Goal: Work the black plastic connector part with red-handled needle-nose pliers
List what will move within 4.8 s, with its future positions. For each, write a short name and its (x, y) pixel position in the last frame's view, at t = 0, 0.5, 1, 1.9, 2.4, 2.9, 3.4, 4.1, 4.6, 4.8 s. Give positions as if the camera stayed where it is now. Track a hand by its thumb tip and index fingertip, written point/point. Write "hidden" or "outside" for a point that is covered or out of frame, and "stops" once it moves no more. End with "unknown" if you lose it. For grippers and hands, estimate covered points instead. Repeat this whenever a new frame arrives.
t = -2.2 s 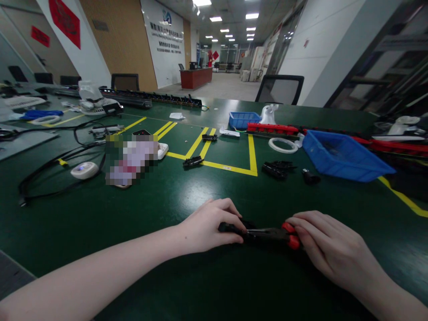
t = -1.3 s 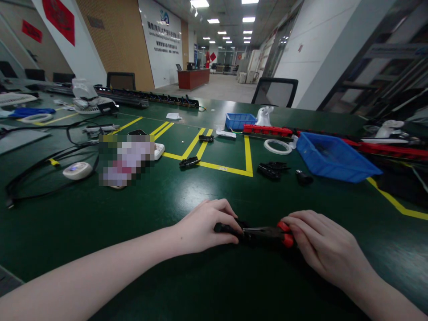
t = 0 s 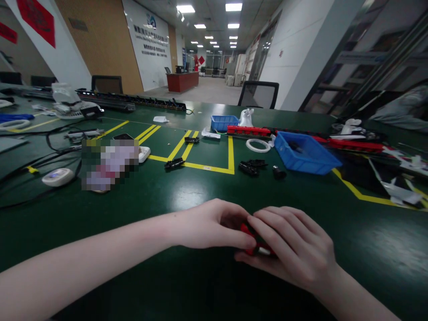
red-handled needle-nose pliers: (246, 239) (248, 235) (253, 221) (259, 242) (261, 223) (255, 223) stops
left hand: (258, 250)/(265, 235) (269, 250)/(274, 226) (276, 240)/(278, 221) (278, 252)/(280, 231) (209, 214)/(223, 206) (217, 233)/(222, 223) stops
right hand: (241, 245)/(248, 221) (242, 242)/(250, 214) (253, 230)/(257, 205) (256, 238)/(265, 218) (261, 226)/(267, 207) (253, 225)/(257, 206) (254, 226)/(257, 209) (253, 226)/(256, 210) (251, 231)/(256, 211) (250, 229)/(255, 210)

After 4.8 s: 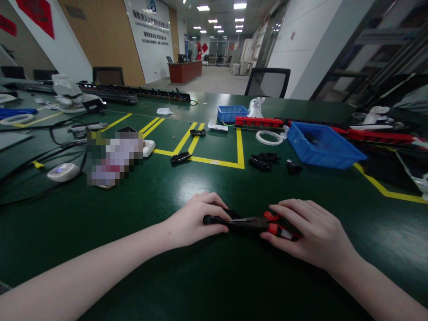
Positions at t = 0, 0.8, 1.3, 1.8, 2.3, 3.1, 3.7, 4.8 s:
black plastic connector part: (221, 220) (222, 220) (221, 219) (223, 219) (222, 219) (230, 222) (225, 231) (233, 219)
left hand: (227, 230)/(233, 224) (227, 231)/(233, 224) (227, 231)/(234, 224) (227, 232)/(233, 223) (228, 231)/(234, 224) (223, 216)/(235, 208) (232, 246)/(240, 218) (238, 240)/(242, 217)

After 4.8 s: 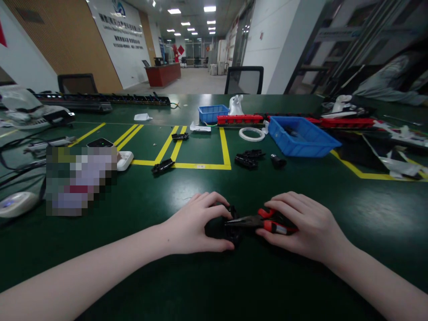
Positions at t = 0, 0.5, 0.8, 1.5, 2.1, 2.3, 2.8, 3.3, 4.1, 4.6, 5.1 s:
left hand: (231, 251)/(233, 223) (231, 252)/(231, 215) (231, 252)/(234, 210) (230, 251)/(235, 219) (231, 250)/(234, 212) stops

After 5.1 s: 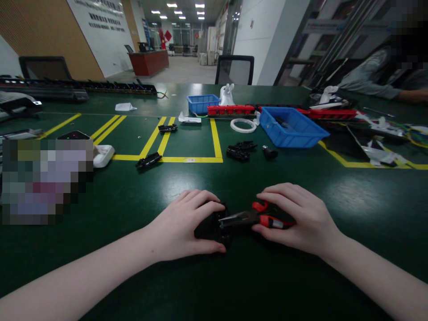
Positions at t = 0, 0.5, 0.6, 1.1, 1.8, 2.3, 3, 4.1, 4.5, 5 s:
left hand: (225, 250)/(227, 210) (224, 249)/(228, 210) (224, 249)/(228, 210) (224, 249)/(228, 210) (227, 266)/(225, 203) (218, 252)/(227, 212) (216, 233)/(221, 214) (219, 237)/(217, 219) stops
right hand: (256, 221)/(258, 198) (254, 226)/(258, 201) (254, 226)/(259, 201) (254, 224)/(259, 203) (258, 218)/(261, 195) (259, 221)/(262, 198) (274, 209)/(261, 201) stops

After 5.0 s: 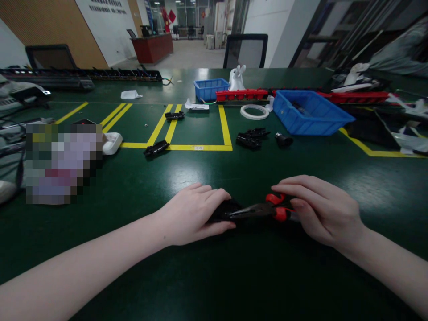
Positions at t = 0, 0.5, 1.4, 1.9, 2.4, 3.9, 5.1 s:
left hand: (233, 225)/(230, 205) (234, 229)/(229, 204) (236, 234)/(231, 208) (231, 234)/(229, 209) (226, 227)/(229, 207) (229, 227)/(230, 205) (230, 227)/(230, 203)
right hand: (290, 198)/(272, 192) (285, 205)/(271, 192) (270, 214)/(269, 199) (269, 217)/(267, 202) (268, 216)/(267, 200) (269, 217)/(268, 202) (269, 218)/(268, 203)

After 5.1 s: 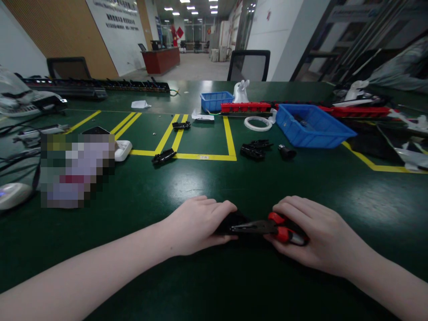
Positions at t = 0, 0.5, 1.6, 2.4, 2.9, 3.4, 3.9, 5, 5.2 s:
right hand: (273, 231)/(272, 216) (275, 231)/(273, 213) (274, 224)/(274, 206) (273, 222)/(271, 204) (274, 228)/(270, 209) stops

